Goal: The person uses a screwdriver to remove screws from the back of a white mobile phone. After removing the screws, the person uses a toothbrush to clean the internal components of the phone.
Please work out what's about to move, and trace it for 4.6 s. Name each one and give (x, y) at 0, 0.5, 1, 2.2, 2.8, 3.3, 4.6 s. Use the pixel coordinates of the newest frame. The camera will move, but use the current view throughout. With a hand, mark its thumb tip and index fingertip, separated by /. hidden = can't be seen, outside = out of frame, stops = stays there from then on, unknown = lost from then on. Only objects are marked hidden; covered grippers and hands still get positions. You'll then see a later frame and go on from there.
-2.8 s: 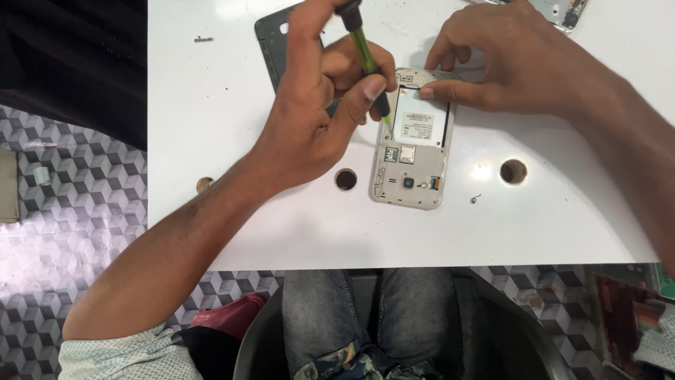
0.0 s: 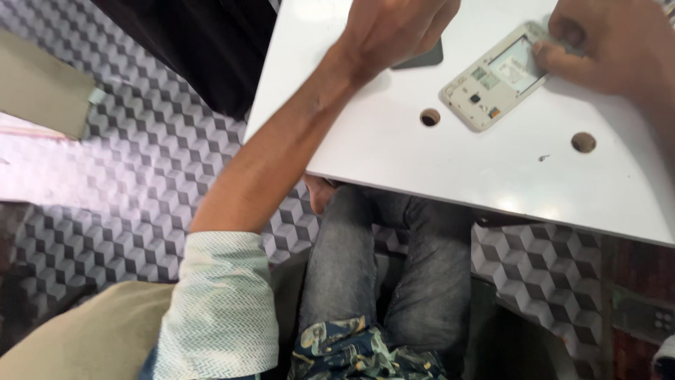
white phone with open back: (498, 77) (496, 73) (496, 90) (515, 102) (499, 120) (522, 108) (528, 139)
green and black screwdriver: hidden hidden outside (337, 216) (286, 322) hidden hidden
left hand: outside outside outside (347, 217)/(346, 213) (298, 312)/(293, 290) (296, 351)/(293, 329) (286, 364)/(283, 347)
right hand: (540, 57)/(562, 38) (540, 50)/(568, 35) (546, 54)/(552, 9) (530, 133)/(520, 63) (511, 105)/(504, 76) (531, 93)/(523, 54) (552, 118)/(537, 95)

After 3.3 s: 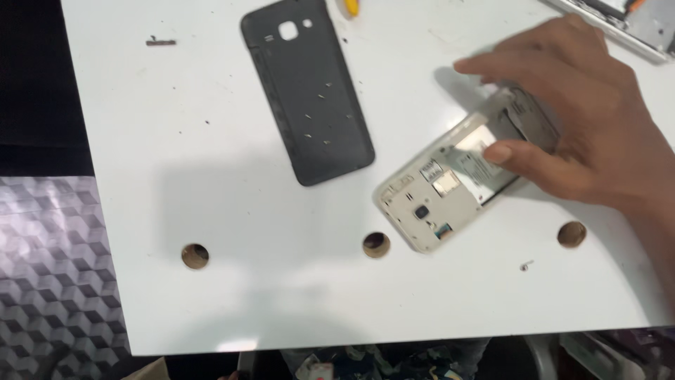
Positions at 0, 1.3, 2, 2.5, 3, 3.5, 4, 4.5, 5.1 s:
white phone with open back: (466, 169) (470, 200) (475, 222) (493, 230) (476, 198) (469, 200) (465, 195) (463, 191) (468, 199)
green and black screwdriver: hidden hidden outside (461, 250) (394, 161) (387, 162) (377, 161) (380, 161) (391, 161)
left hand: (251, 352)/(244, 332) (240, 377)/(233, 363) outside (485, 258)/(516, 244) (412, 159)/(424, 124) (393, 161)/(369, 109) (377, 157)/(339, 130) (384, 166)/(361, 126) (396, 159)/(391, 113)
right hand: (479, 148)/(474, 74) (505, 187)/(491, 123) (483, 270)/(459, 149) (470, 265)/(505, 177) (453, 245)/(481, 158) (454, 263)/(481, 152) (456, 251)/(477, 158) (449, 248)/(478, 157) (458, 260)/(487, 153)

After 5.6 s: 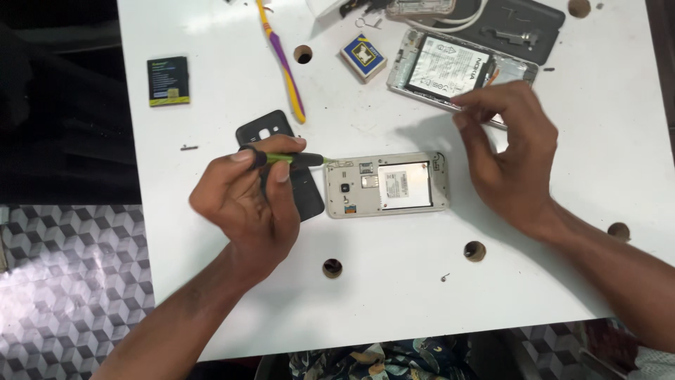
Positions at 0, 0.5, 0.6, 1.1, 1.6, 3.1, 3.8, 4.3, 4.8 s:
white phone with open back: (386, 185) (386, 185) (386, 185) (386, 185) (386, 185) (411, 180) (416, 165) (431, 179) (431, 179)
green and black screwdriver: (290, 159) (331, 132) (341, 134) (331, 129) (348, 119) stops
yellow and purple toothbrush: (280, 53) (280, 53) (280, 53) (280, 53) (280, 53) (326, 105) (348, 143) (323, 122) (285, 120)
left hand: (281, 164)/(250, 157) (313, 149)/(294, 141) (327, 156)/(316, 150) (315, 166)/(325, 141) (268, 116)/(266, 99) (324, 148)/(314, 111) (339, 165)/(346, 131) (312, 161)/(308, 127) (297, 173)/(276, 150)
right hand: (459, 118)/(462, 105) (471, 119)/(472, 111) (469, 121)/(472, 113) (454, 135)/(456, 118) (446, 135)/(448, 122) (413, 218)/(420, 140) (406, 228)/(431, 128) (476, 173)/(480, 127) (478, 175)/(482, 156)

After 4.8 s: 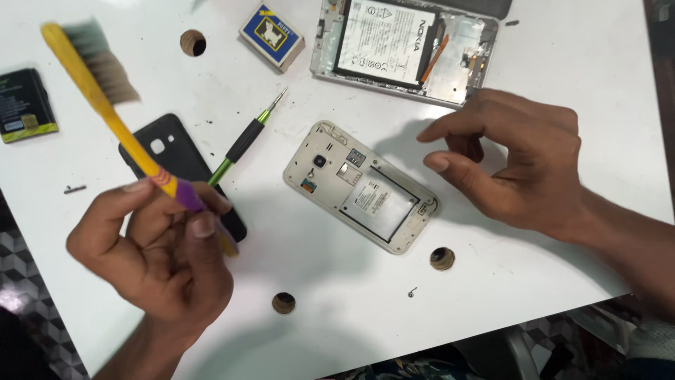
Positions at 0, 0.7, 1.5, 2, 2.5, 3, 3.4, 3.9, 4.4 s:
white phone with open back: (361, 188) (344, 182) (351, 193) (347, 206) stops
yellow and purple toothbrush: (142, 156) (268, 182) (217, 170) (269, 282) (288, 286) (290, 292) (278, 280) (284, 262) (284, 289)
left hand: (196, 209)/(145, 196) (260, 225)/(256, 169) (213, 213)/(198, 162) (255, 313)/(259, 283) (259, 321)/(279, 283) (273, 317)/(287, 281) (255, 307)/(270, 277) (259, 304)/(274, 265) (256, 315)/(272, 288)
right hand: (426, 164)/(429, 136) (378, 264)/(363, 142) (393, 241)/(364, 155) (423, 232)/(351, 176) (420, 227)/(351, 181) (374, 261)/(352, 182) stops

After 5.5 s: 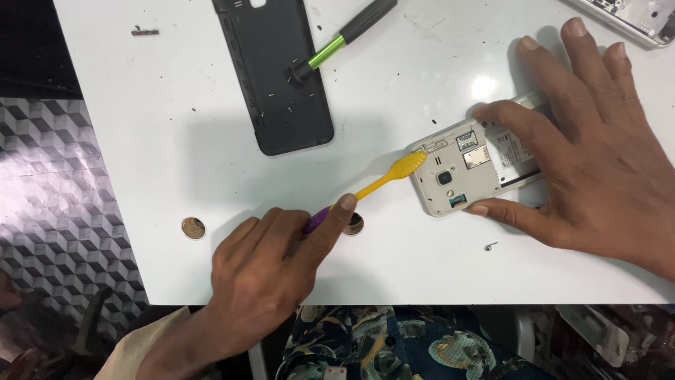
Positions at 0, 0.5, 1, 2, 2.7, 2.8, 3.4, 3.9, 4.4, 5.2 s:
white phone with open back: (485, 156) (484, 154) (484, 155) (494, 180) (490, 178) (490, 178) (481, 178) stops
yellow and purple toothbrush: (350, 199) (358, 206) (341, 190) (389, 179) (405, 212) (399, 191) (406, 195) (396, 188) (391, 200) (376, 186)
left hand: (320, 231)/(345, 201) (336, 236)/(355, 204) (321, 214)/(337, 190) (349, 208)/(385, 178) (365, 237)/(407, 209) (353, 221)/(394, 186) (367, 230)/(402, 195) (352, 215)/(391, 184) (353, 224)/(381, 197) (352, 225)/(367, 194)
right hand: (481, 211)/(484, 118) (481, 210)/(487, 120) (481, 212)/(486, 121) (501, 233)/(484, 141) (498, 230)/(482, 137) (495, 230)/(481, 136) (488, 225)/(474, 132) stops

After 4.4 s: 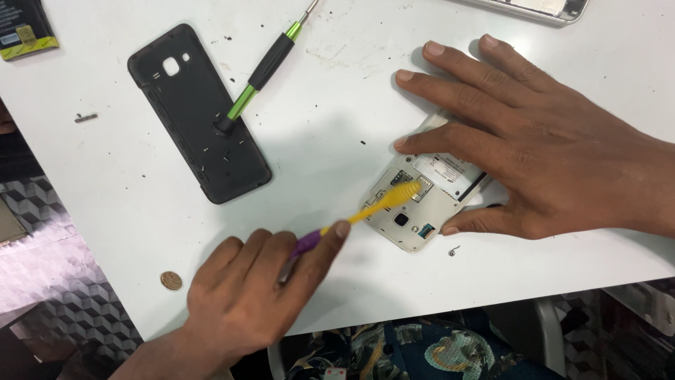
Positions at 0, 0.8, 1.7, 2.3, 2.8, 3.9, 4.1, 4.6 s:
white phone with open back: (427, 184) (423, 183) (420, 184) (419, 187) (421, 187) (428, 188) (442, 190) (444, 187)
yellow and purple toothbrush: (346, 223) (329, 214) (328, 210) (318, 220) (330, 224) (328, 216) (329, 220) (331, 222)
left hand: (317, 252)/(333, 223) (316, 254)/(318, 223) (303, 246)/(321, 207) (293, 249)/(316, 212) (310, 257)/(324, 219) (296, 257)/(321, 208) (309, 264)/(318, 218) (310, 271)/(321, 224)
right hand: (448, 230)/(409, 146) (445, 227)/(407, 146) (444, 229)/(405, 147) (441, 230)/(403, 148) (443, 235)/(403, 150) (456, 235)/(417, 151) (451, 245)/(429, 153) (464, 234)/(426, 152)

